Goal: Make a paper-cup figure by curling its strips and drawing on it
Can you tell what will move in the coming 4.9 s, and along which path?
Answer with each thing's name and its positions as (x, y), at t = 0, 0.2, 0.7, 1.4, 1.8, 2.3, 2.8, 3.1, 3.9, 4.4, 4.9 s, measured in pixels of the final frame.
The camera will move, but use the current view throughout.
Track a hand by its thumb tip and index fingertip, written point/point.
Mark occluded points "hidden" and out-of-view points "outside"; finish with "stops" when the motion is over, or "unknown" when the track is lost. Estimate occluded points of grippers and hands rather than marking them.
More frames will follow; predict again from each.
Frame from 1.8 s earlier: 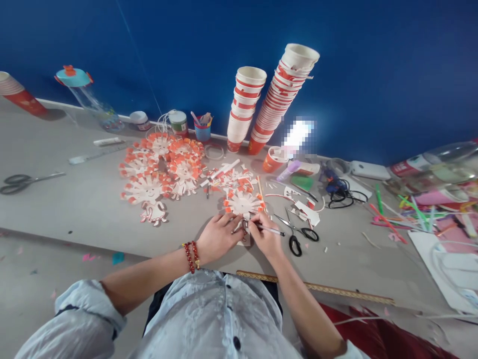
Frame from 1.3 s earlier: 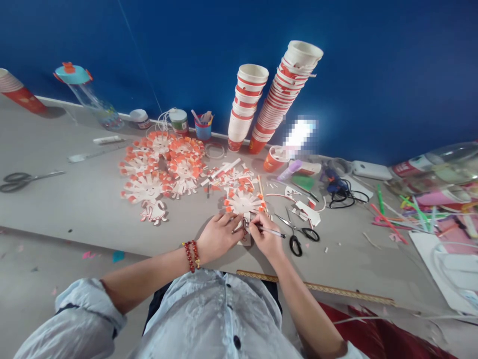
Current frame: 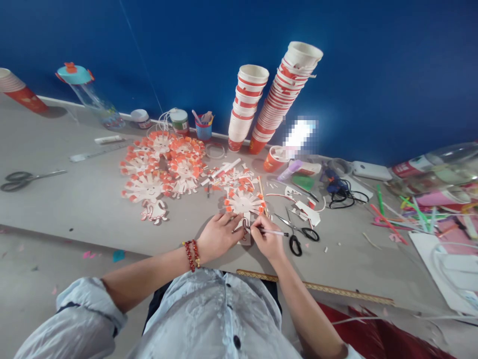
pen with black tip: (270, 231) (270, 231) (272, 231) (267, 236) (264, 237) (266, 235) (265, 236) (264, 236) (265, 234) (262, 217) (260, 220)
left hand: (239, 235)/(240, 231) (239, 235)/(241, 230) (239, 235)/(241, 230) (239, 235)/(241, 230) (236, 236)/(241, 229) (233, 234)/(241, 229) (233, 234)/(242, 229) (232, 234)/(242, 229) stops
right hand: (254, 226)/(256, 232) (254, 226)/(255, 231) (255, 225)/(257, 231) (252, 224)/(250, 219) (250, 225)/(246, 221) (250, 224)/(247, 220) (250, 225)/(247, 221) (251, 225)/(247, 221) (249, 224)/(248, 220) (246, 221)/(244, 222) (246, 220)/(245, 222)

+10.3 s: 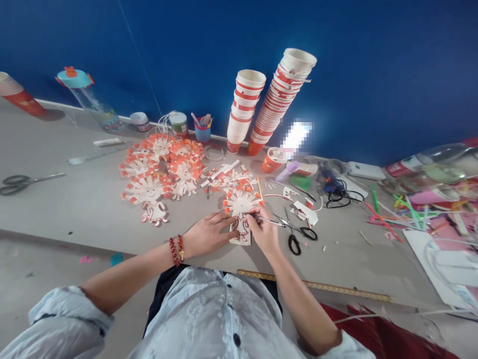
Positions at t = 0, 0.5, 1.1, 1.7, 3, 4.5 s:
pen with black tip: (268, 221) (261, 223) (259, 223) (258, 223) (264, 224) (254, 230)
left hand: (229, 240)/(239, 233) (230, 241)/(240, 232) (229, 241)/(239, 233) (229, 242)/(237, 233) (230, 243)/(240, 233) (232, 216)/(240, 212)
right hand: (249, 216)/(249, 217) (245, 217)/(245, 218) (245, 217)/(244, 219) (244, 219)/(243, 222) (246, 217)/(246, 217) (239, 224)/(239, 224)

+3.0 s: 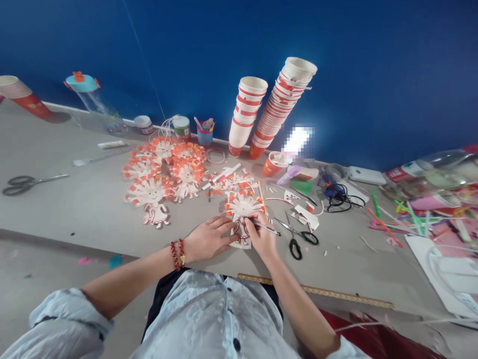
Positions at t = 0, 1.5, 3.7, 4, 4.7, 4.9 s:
pen with black tip: (264, 227) (255, 234) (257, 264) (258, 262) (257, 236) (255, 237)
left hand: (230, 247)/(240, 237) (233, 219)/(241, 215) (228, 234)/(240, 233) unknown
right hand: (247, 220)/(246, 220) (240, 228)/(240, 228) (251, 245)/(242, 235) (251, 246)/(243, 235) (244, 229)/(241, 228) (242, 228)/(241, 230)

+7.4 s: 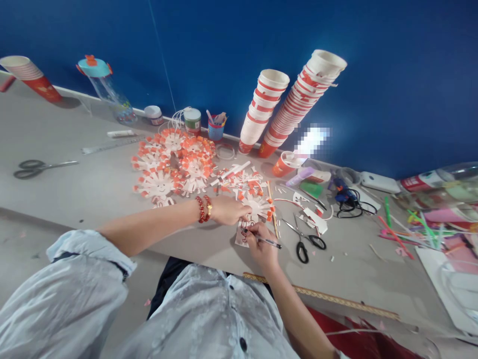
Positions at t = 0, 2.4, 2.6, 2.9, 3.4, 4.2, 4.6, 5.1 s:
pen with black tip: (265, 240) (272, 240) (272, 240) (274, 241) (277, 240) (261, 245) (262, 246) (274, 243)
left hand: (238, 217)/(248, 218) (235, 223)/(245, 221) (236, 226)/(249, 231) (231, 227)/(246, 234) (229, 228)/(250, 236) (232, 225)/(250, 229) (233, 228)/(247, 234) (233, 228)/(248, 234)
right hand: (251, 233)/(248, 235) (256, 233)/(255, 235) (256, 234)/(255, 236) (258, 235)/(257, 236) (260, 233)/(258, 234) (255, 235)/(252, 221) (257, 235)/(253, 223) (257, 234)/(255, 234)

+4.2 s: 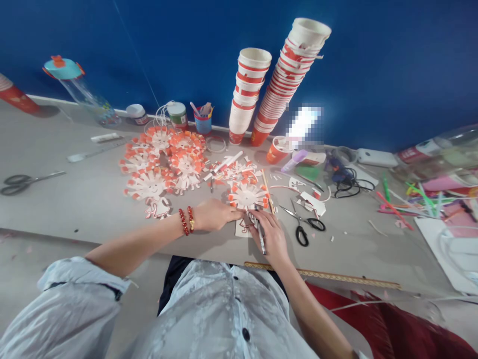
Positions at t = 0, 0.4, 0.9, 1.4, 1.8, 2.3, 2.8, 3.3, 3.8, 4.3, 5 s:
pen with black tip: (260, 234) (260, 234) (272, 231) (271, 232) (268, 233) (267, 234) (267, 234) (268, 234) stops
right hand: (253, 225)/(249, 211) (254, 225)/(250, 213) (254, 224)/(253, 224) (253, 226)/(252, 228) (252, 227)/(250, 228) (251, 227)/(250, 230) (250, 229)/(250, 233) (251, 229)/(250, 234) (253, 229)/(253, 234) stops

